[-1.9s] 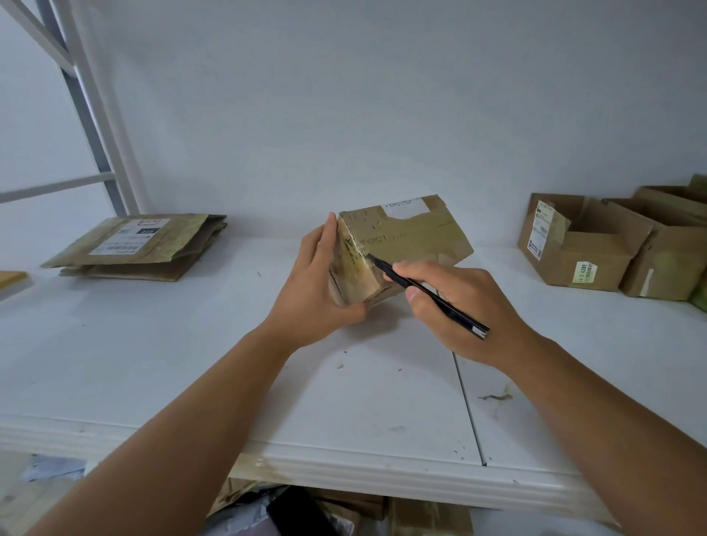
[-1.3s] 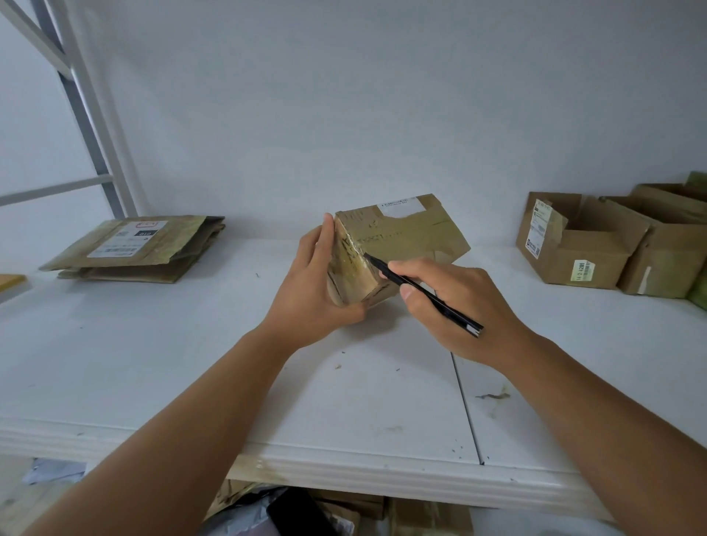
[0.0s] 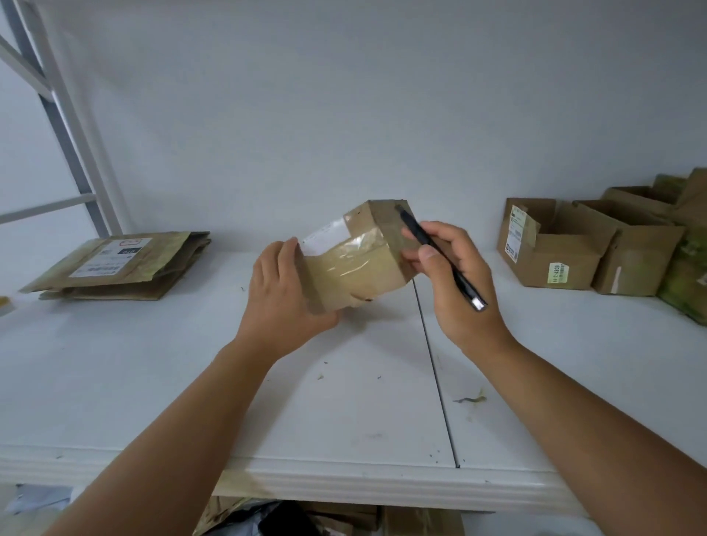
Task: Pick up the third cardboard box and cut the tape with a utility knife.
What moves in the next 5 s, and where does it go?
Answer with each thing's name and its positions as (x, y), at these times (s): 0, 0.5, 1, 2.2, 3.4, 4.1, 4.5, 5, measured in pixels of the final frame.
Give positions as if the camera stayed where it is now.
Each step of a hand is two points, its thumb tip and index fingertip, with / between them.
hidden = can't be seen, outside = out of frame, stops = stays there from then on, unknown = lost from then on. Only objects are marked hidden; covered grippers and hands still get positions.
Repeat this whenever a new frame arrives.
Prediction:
taped cardboard box with white label: (353, 256) (359, 266) (359, 266) (332, 278) (332, 279) (325, 274) (319, 276) (331, 268)
black utility knife: (441, 257) (404, 290) (399, 301) (394, 318) (391, 339) (398, 340) (417, 304) (394, 304)
left hand: (341, 313)/(293, 237) (344, 317)/(305, 238) (340, 321)/(314, 234) (306, 297)/(327, 259) (306, 290)/(329, 258) (301, 282)/(321, 252) (297, 268)/(267, 242) (302, 266)/(298, 260)
right hand: (427, 246)/(418, 225) (386, 284)/(372, 261) (385, 291)/(372, 274) (378, 312)/(367, 307) (377, 329)/(379, 336) (383, 337)/(380, 344) (398, 297)/(388, 297) (377, 302)/(368, 293)

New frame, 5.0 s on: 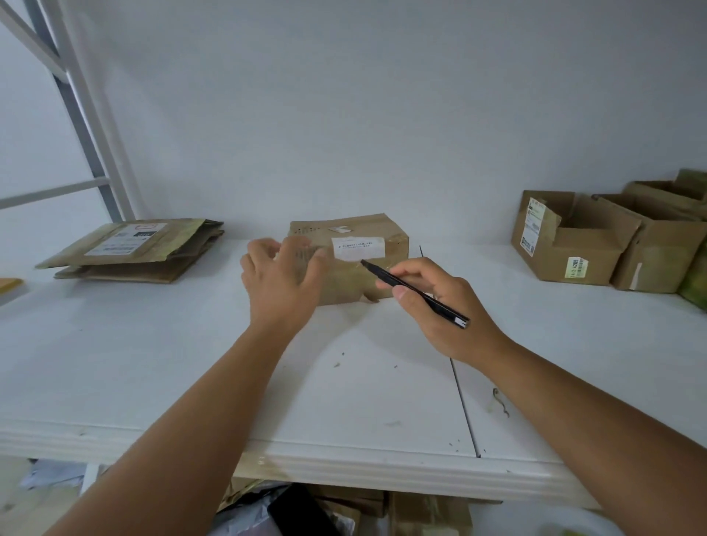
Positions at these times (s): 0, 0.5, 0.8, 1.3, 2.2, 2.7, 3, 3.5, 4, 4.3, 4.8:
taped cardboard box with white label: (349, 256) (349, 256) (349, 256) (349, 256) (388, 254) (385, 253) (386, 255) (390, 255) (392, 263) stops
black utility knife: (414, 293) (416, 287) (449, 262) (435, 264) (475, 237) (406, 262) (412, 236) (384, 271) (424, 262) stops
left hand: (320, 253)/(315, 248) (355, 260)/(358, 285) (341, 257)/(332, 299) (300, 275)/(272, 259) (369, 299)/(319, 231) (376, 309)/(316, 206) (376, 306)/(319, 206) (368, 309)/(322, 215) (373, 317)/(335, 220) stops
right hand: (397, 290)/(388, 282) (396, 286)/(383, 277) (435, 251)/(421, 243) (416, 265)/(416, 248) (442, 241)/(457, 211) (407, 274)/(387, 236) (413, 262)/(392, 245) (401, 277)/(395, 261) (415, 261)/(398, 260) (412, 263)/(395, 257) (437, 265)/(401, 253)

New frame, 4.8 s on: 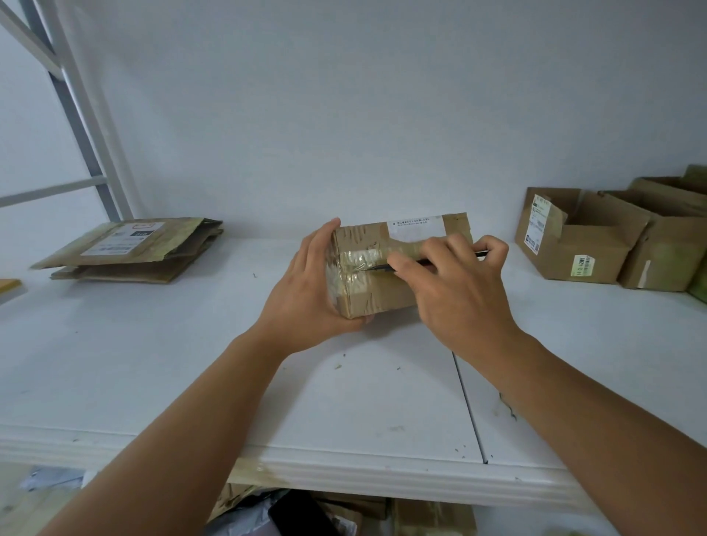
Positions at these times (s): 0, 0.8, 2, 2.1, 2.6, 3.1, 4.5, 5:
taped cardboard box with white label: (393, 260) (380, 258) (385, 263) (383, 263) (365, 257) (363, 257) (363, 270) (363, 268)
black utility knife: (425, 261) (446, 252) (447, 258) (451, 257) (489, 248) (457, 236) (424, 290) (435, 277)
left hand: (374, 318)/(338, 217) (353, 312)/(315, 218) (352, 316)/(326, 222) (349, 315)/(322, 222) (328, 308)/(306, 222) (321, 311)/(287, 217) (322, 271)/(300, 238) (307, 259)/(291, 237)
right hand: (440, 264)/(403, 251) (450, 252)/(430, 244) (458, 266)/(429, 254) (460, 267)/(433, 254) (487, 260)/(477, 252) (470, 242)/(466, 241) (410, 293)/(427, 300) (419, 276)/(424, 301)

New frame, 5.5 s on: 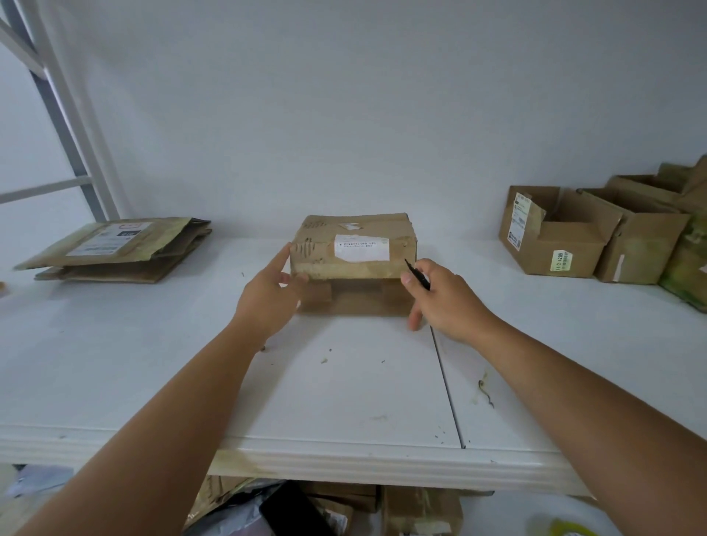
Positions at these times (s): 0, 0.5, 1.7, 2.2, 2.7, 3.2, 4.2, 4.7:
taped cardboard box with white label: (353, 263) (356, 258) (344, 284) (362, 311) (373, 313) (372, 313) (368, 312) (335, 300)
black utility knife: (419, 275) (405, 274) (403, 297) (408, 289) (402, 305) (405, 307) (406, 294) (400, 267)
left hand: (301, 269)/(293, 237) (315, 256)/(297, 245) (283, 273)/(277, 246) (296, 290)/(277, 310) (355, 321)/(348, 295) (357, 326)/(349, 294) (352, 301)/(330, 266) (291, 294)/(295, 278)
right hand: (401, 273)/(406, 285) (402, 280)/(409, 245) (395, 308)/(397, 281) (397, 292)/(416, 306) (395, 308)/(395, 308) (390, 311)/(402, 302) (400, 294)/(399, 303) (398, 273)/(412, 292)

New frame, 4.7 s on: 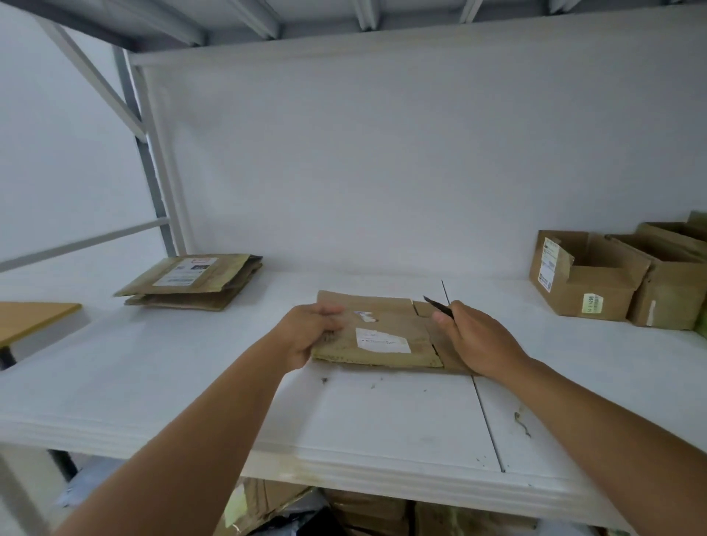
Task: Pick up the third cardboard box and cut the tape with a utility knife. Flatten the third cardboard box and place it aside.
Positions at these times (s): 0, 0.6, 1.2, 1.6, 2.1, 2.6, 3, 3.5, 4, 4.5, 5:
taped cardboard box with white label: (382, 334) (195, 263) (210, 281) (197, 271) (160, 245) (190, 273) (198, 264) stops
black utility knife: (440, 306) (310, 292) (299, 306) (298, 304) (297, 306) (298, 307) (303, 301) (379, 278) (602, 290) (673, 302) (666, 285)
small cardboard box with yellow-green sticker: (583, 275) (583, 275) (583, 275) (583, 275) (583, 275) (583, 275) (583, 275) (583, 275) (583, 275) (583, 275) (568, 273)
left hand: (343, 327)/(345, 313) (188, 271)/(150, 266) (220, 325)/(162, 280) (217, 302)/(154, 274) (181, 268)/(125, 244) (203, 297)/(160, 283) (217, 293)/(175, 265) (319, 301)/(279, 251) (516, 335)/(467, 262) (625, 335)/(574, 261) (606, 319)/(608, 261)
right hand: (438, 311)/(450, 329) (294, 314)/(318, 284) (284, 329)/(307, 297) (285, 329)/(305, 296) (287, 328)/(305, 297) (290, 327)/(307, 302) (292, 324)/(315, 301) (365, 308)/(396, 276) (595, 321)/(624, 295) (660, 332)/(687, 313) (656, 308)/(670, 306)

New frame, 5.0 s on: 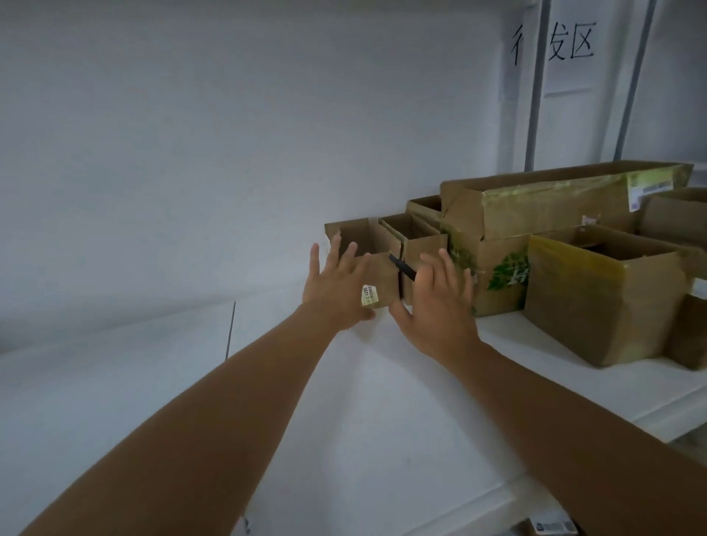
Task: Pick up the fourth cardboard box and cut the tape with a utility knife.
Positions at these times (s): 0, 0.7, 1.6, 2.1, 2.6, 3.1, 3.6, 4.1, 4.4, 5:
black utility knife: (403, 266) (398, 273) (156, 348) (178, 337) (188, 325) (240, 296) (148, 362) (158, 350) (154, 379) (110, 386)
small cardboard box with yellow-green sticker: (365, 260) (308, 279) (197, 345) (212, 345) (215, 337) (227, 332) (181, 327) (180, 317) (176, 313) (215, 305)
left hand: (377, 308)/(367, 248) (307, 339)/(257, 260) outside/(52, 364) (30, 389)/(38, 356) (97, 460)/(35, 346) (103, 452)/(32, 337) (88, 430)/(4, 325) (88, 419)/outside (94, 412)/outside (124, 419)/(17, 319)
right hand: (396, 294)/(414, 284) (390, 303)/(411, 287) (119, 409)/(158, 321) (154, 385)/(184, 322) (166, 381)/(194, 313) (191, 340)/(247, 324) (126, 373)/(167, 370) (154, 358)/(167, 366) (128, 355)/(114, 357) (57, 392)/(83, 353)

